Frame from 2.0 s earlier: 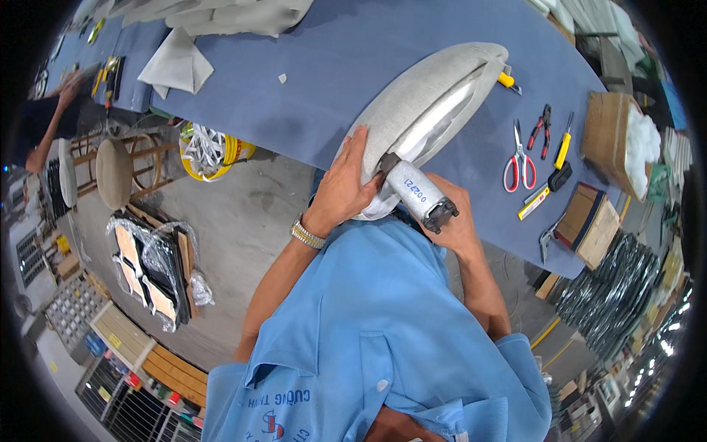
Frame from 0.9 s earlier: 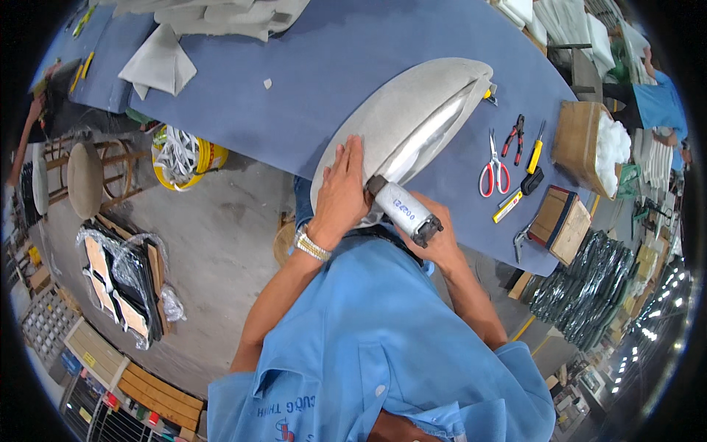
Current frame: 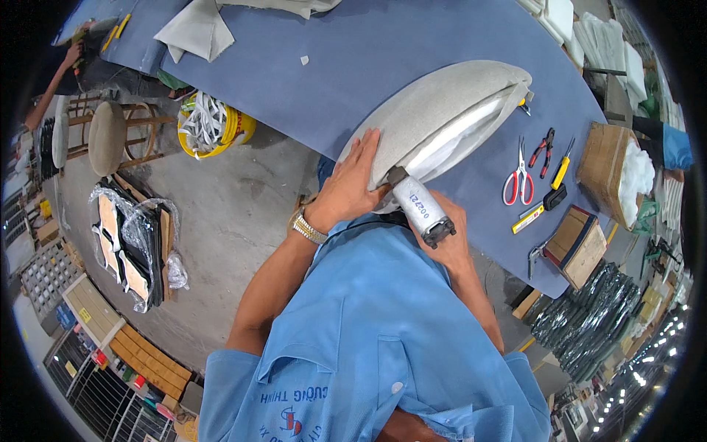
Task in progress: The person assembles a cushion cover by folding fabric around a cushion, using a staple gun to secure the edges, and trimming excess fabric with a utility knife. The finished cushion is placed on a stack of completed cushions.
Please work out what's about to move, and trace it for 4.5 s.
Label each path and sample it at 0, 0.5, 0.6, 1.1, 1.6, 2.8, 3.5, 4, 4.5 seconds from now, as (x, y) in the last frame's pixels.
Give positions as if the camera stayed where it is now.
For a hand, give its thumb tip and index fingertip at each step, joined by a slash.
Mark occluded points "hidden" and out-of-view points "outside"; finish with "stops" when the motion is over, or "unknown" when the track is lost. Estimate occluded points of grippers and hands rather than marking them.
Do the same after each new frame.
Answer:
grey fabric-covered cushion: (440, 124) (438, 130) (441, 127) (436, 133) (437, 126) (434, 127) (433, 122) (445, 129) (395, 7)
silver pneumatic staple gun: (420, 207) (416, 217) (417, 214) (409, 223) (400, 219) (398, 227) (469, 153) stops
left hand: (386, 191)/(374, 130) (373, 196)/(374, 136) (373, 195)/(373, 134) (377, 199)/(378, 140) (367, 197)/(359, 139) (364, 197)/(356, 145) (374, 187)/(358, 134) (421, 209)/(427, 139) (312, 66)/outside
right hand: (410, 222)/(416, 196) (406, 231)/(410, 202) (405, 232)/(409, 202) (402, 238)/(406, 211) (391, 235)/(394, 202) (398, 242)/(402, 211) (491, 107)/(482, 102) (497, 92)/(504, 90) (459, 79)/(453, 7)

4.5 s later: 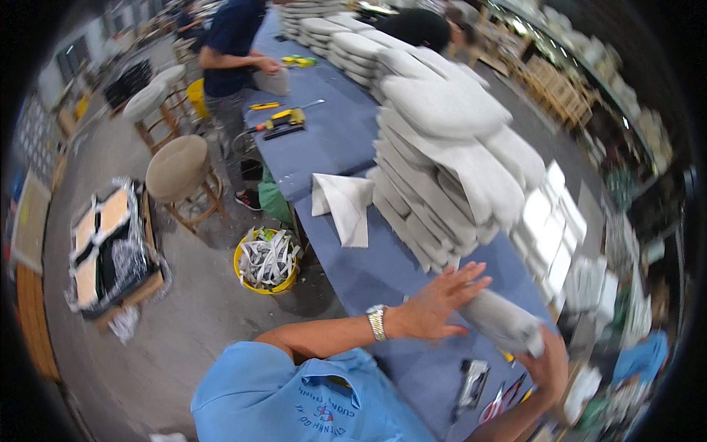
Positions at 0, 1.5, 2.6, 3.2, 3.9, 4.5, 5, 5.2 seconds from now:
grey fabric-covered cushion: (499, 318) (446, 332) (475, 333) (464, 336) (477, 333) (477, 331) (481, 328) (482, 327)
large yellow utility knife: (508, 357) (487, 339) (523, 331) (513, 315) (515, 323) (516, 321) (515, 328) (514, 333)
left hand: (461, 338)/(486, 288) (431, 337)/(420, 341) (504, 297)/(501, 287) (499, 285)/(496, 284) (505, 294)/(498, 296) (505, 291)/(500, 292) stops
right hand: (511, 359)/(522, 327) (496, 349)/(499, 343) (525, 313)/(528, 308) (516, 297)/(520, 296) (513, 304)/(517, 303) (512, 304)/(517, 302) (509, 313)/(513, 311) (506, 317)/(511, 316)

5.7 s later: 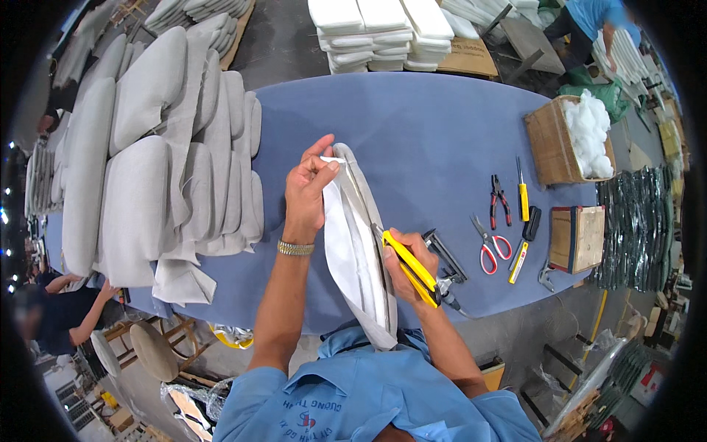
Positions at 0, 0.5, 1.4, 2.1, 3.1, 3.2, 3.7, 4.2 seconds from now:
grey fabric-covered cushion: (360, 249) (385, 281) (356, 261) (345, 264) (340, 248) (323, 262) stops
large yellow utility knife: (411, 267) (426, 298) (416, 282) (390, 369) (498, 272) (492, 237) (469, 229) hidden
strip of excess fabric: hidden hidden (388, 227) (371, 231) (334, 215) (281, 222) (295, 310) (308, 356)
left hand: (336, 166)/(332, 173) (395, 172)/(385, 181) (386, 224)/(369, 221) (362, 216)/(351, 233) (317, 216)/(324, 224) (299, 234)/(306, 241) (285, 339)/(293, 340) (305, 357)/(312, 360)
right hand: (386, 248)/(392, 235) (399, 278)/(403, 266) (392, 262)/(394, 252) (372, 341)/(380, 332) (474, 267)/(484, 259) (479, 248)/(489, 238) (366, 326)/(366, 323) (351, 322)/(359, 319)

